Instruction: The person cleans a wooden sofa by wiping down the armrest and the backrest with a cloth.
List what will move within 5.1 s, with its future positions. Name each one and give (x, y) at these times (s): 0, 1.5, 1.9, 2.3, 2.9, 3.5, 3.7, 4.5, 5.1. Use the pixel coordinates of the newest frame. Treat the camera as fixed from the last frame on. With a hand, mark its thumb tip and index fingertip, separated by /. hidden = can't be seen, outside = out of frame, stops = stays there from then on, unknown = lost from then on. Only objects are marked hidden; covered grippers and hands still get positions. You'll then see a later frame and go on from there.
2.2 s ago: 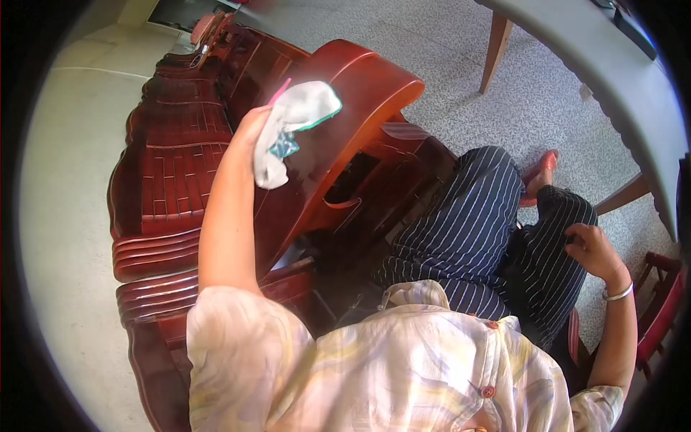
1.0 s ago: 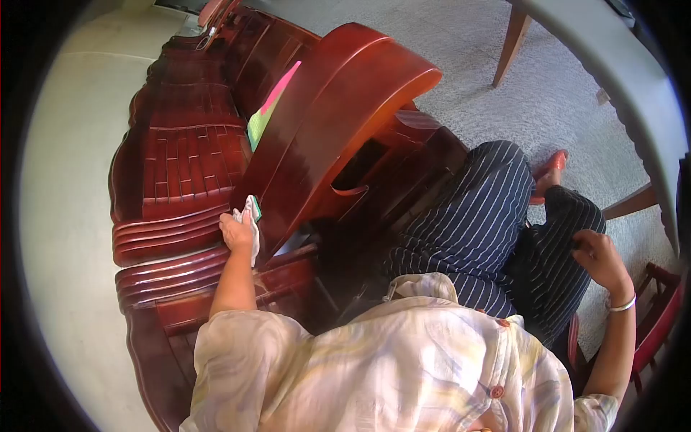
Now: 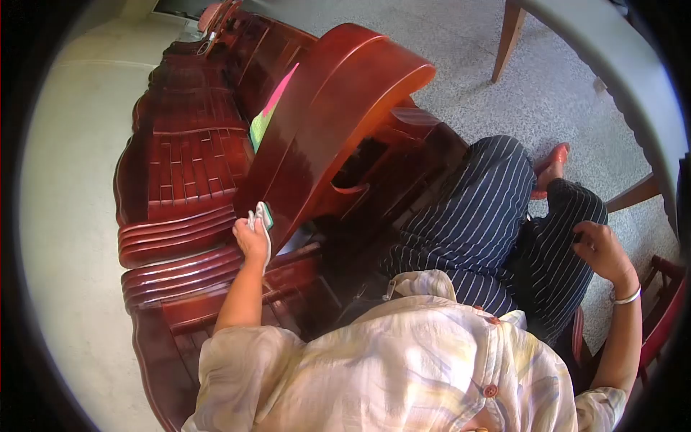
white cloth with teal trim: (262, 224) (300, 101) (248, 200) (269, 110) (277, 154) (266, 151) (292, 90) (244, 201) (282, 101)
left hand: (258, 221)/(246, 220) (299, 101)/(273, 98) (247, 206)/(232, 205) (276, 103)/(267, 116) (276, 166)/(268, 153) (262, 143)/(258, 147) (288, 87)/(281, 88) (244, 206)/(236, 195) (299, 106)/(286, 102)

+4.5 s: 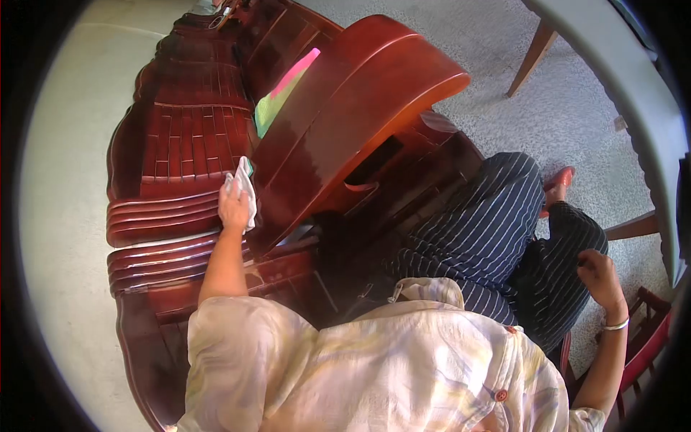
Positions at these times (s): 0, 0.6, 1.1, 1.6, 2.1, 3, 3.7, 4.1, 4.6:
white cloth with teal trim: (245, 186) (302, 86) (439, 43) (332, 118) (246, 203) (449, 48) (398, 11) (291, 124) (240, 180)
left hand: (244, 192)/(237, 178) (320, 93)/(305, 87) (452, 66)/(445, 52) (335, 160)/(338, 135) (261, 207)/(251, 200) (442, 76)/(448, 62) (395, 17)/(388, 19) (288, 87)/(289, 93) (250, 175)/(245, 172)

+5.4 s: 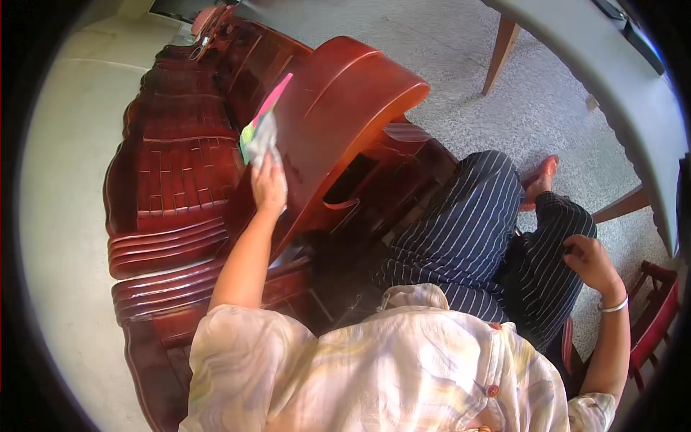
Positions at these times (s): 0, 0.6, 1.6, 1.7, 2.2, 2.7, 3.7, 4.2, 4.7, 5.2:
white cloth with teal trim: (263, 140) (240, 216) (353, 78) (360, 93) (230, 221) (297, 104) (271, 115) (274, 139) (243, 207) (291, 113)
left hand: (277, 163)/(268, 150) (257, 224)/(245, 220) (359, 119)/(357, 93) (355, 136)/(359, 110) (246, 228)/(238, 222) (319, 127)/(304, 113) (292, 113)/(280, 109) (291, 166)/(280, 152) (258, 212)/(251, 215) (316, 132)/(298, 123)

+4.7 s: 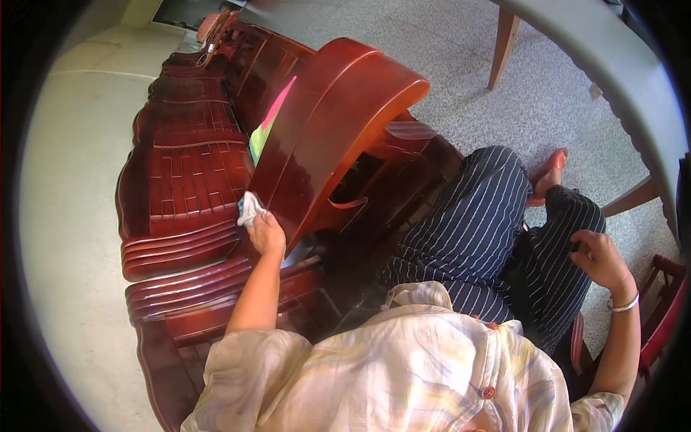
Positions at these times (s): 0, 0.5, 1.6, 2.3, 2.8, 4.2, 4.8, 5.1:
white cloth with teal trim: (252, 210) (294, 117) (346, 113) (274, 159) (344, 60) (243, 201) (300, 63) (362, 32)
left hand: (267, 213)/(260, 217) (318, 135)/(302, 126) (344, 159)/(346, 134) (294, 172)/(281, 165) (360, 86)/(351, 71) (253, 202)/(247, 200) (316, 70)/(309, 61) (369, 42)/(365, 39)

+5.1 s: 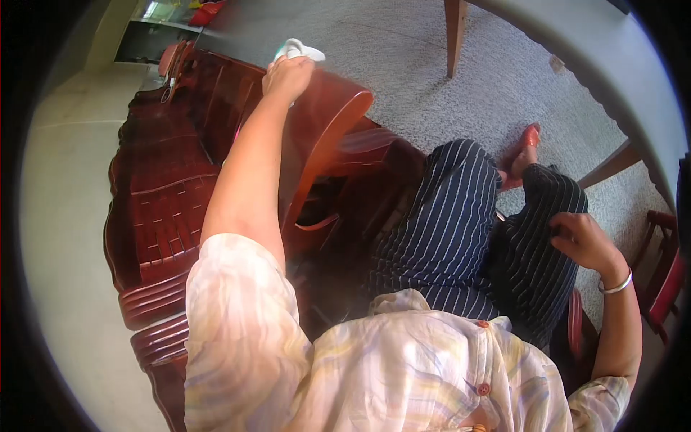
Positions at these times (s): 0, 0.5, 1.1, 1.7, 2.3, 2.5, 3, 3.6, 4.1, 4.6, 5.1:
white cloth with teal trim: (299, 52) (359, 75) (233, 258) (240, 254) (240, 231) (256, 221) (226, 250) (258, 118) (239, 254) (272, 216) (324, 122)
left hand: (307, 60)/(304, 57) (350, 106)/(352, 92) (250, 269)/(240, 257) (229, 237)/(246, 226) (232, 226)/(228, 221) (248, 217)/(241, 205) (222, 244)/(210, 247) (254, 122)/(238, 119) (239, 257)/(223, 255) (272, 221)/(250, 210) (323, 129)/(304, 99)

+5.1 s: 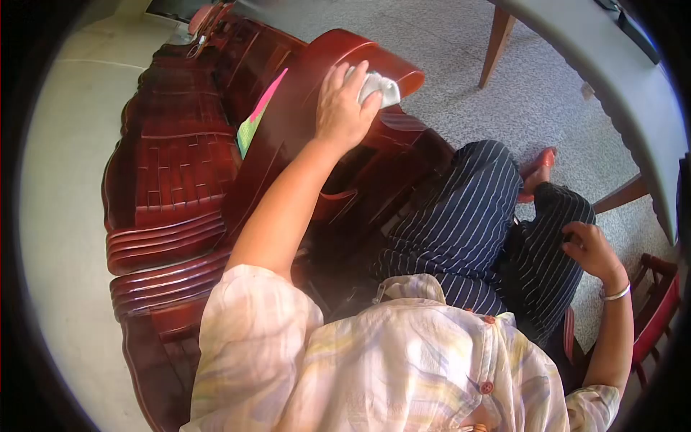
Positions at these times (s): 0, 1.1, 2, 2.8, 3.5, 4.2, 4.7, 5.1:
white cloth with teal trim: (378, 89) (245, 193) (251, 134) (289, 63) (390, 44) (416, 57) (299, 91) (238, 217)
left hand: (375, 94)/(364, 63) (246, 198)/(234, 190) (252, 135)/(239, 135) (287, 68)/(277, 67) (383, 39)/(376, 34) (407, 56)/(402, 50) (300, 99)/(291, 85) (240, 221)/(232, 215)

